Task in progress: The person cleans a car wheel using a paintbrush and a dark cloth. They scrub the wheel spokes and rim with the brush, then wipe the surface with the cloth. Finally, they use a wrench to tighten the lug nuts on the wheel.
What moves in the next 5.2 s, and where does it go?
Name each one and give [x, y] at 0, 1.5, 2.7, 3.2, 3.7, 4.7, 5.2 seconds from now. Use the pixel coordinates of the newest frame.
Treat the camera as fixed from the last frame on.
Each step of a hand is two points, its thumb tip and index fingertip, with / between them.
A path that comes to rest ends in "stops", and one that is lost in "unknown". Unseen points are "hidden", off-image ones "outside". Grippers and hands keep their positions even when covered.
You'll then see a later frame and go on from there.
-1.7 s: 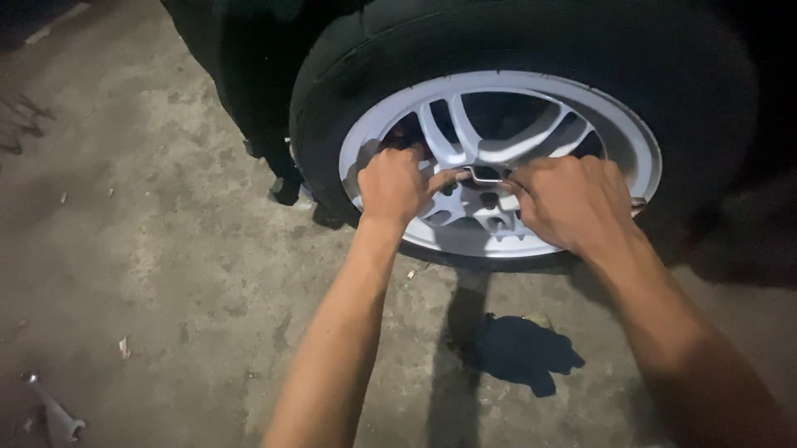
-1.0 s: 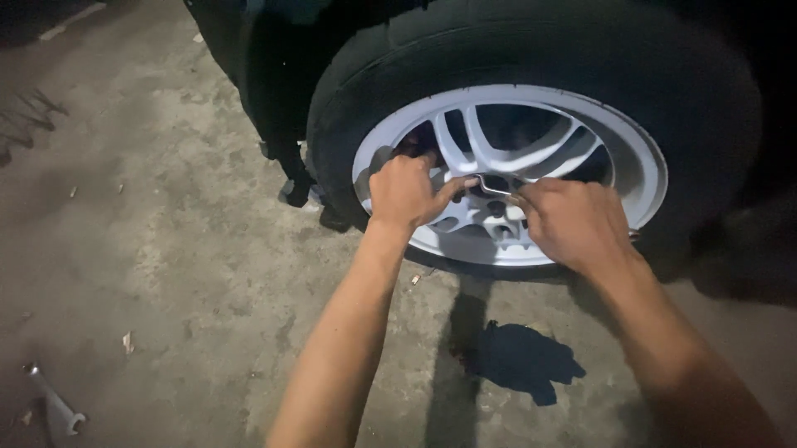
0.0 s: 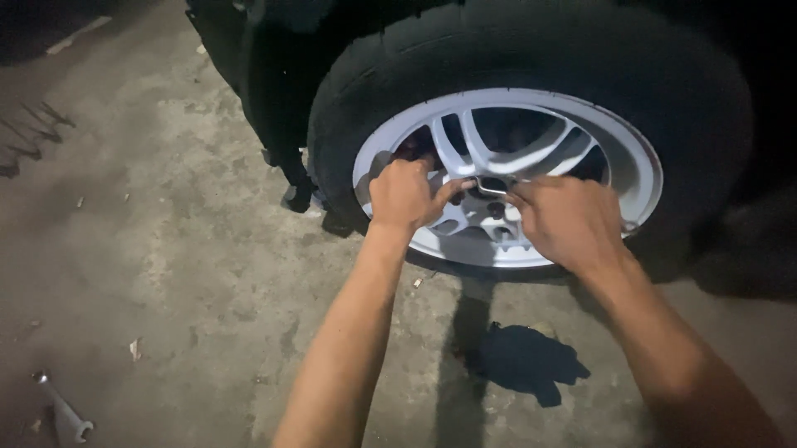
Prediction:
metal wrench: [509, 195] [560, 214] [562, 220] [562, 219] stops
left hand: [466, 182]/[430, 172] [508, 179]/[510, 150] [512, 161]/[518, 153] [511, 179]/[516, 155] [509, 167]/[519, 146] [507, 182]/[517, 151] [510, 169]/[520, 150]
right hand: [520, 201]/[522, 208] [568, 219]/[566, 215] [563, 228]/[558, 226] [564, 228]/[557, 227] [573, 222]/[563, 224] stops

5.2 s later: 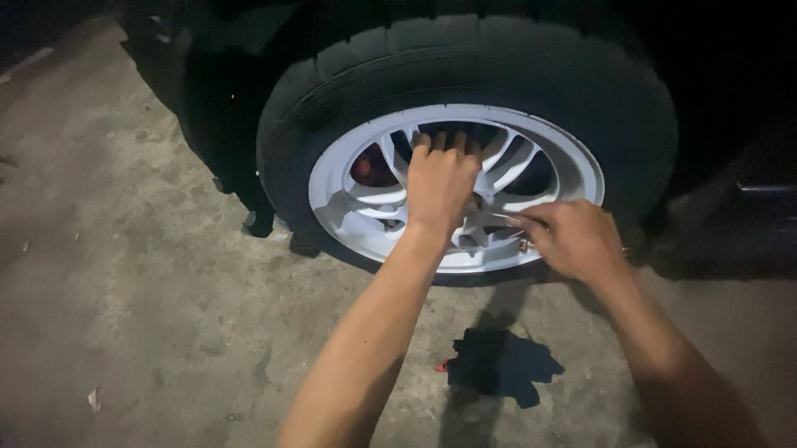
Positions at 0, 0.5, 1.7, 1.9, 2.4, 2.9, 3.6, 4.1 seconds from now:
left hand: [460, 178]/[468, 160] [460, 176]/[471, 155] [456, 177]/[469, 157] [459, 179]/[468, 163] [462, 195]/[467, 159] [464, 198]/[467, 163] [460, 192]/[467, 159] [460, 183]/[470, 158]

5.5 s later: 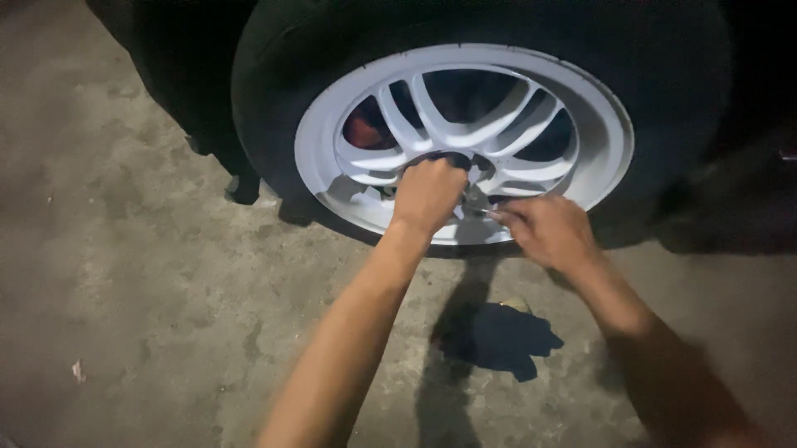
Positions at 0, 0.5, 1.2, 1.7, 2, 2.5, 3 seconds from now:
metal wrench: [498, 215] [492, 217] [498, 218] [461, 311] [446, 326] hidden hidden
dark cloth: [501, 340] [501, 340] [501, 340] [485, 344] [484, 345] [483, 327] [331, 276]
left hand: [445, 179]/[451, 185] [445, 186]/[451, 185] [447, 190]/[454, 185] [422, 301]/[425, 283] [433, 321]/[422, 297] [436, 273]/[433, 273] [281, 190]/[326, 216]
right hand: [497, 215]/[504, 226] [496, 220]/[503, 227] [503, 222]/[505, 225] [472, 353]/[469, 300] [475, 344]/[470, 323] [458, 299]/[477, 303] [298, 244]/[352, 242]

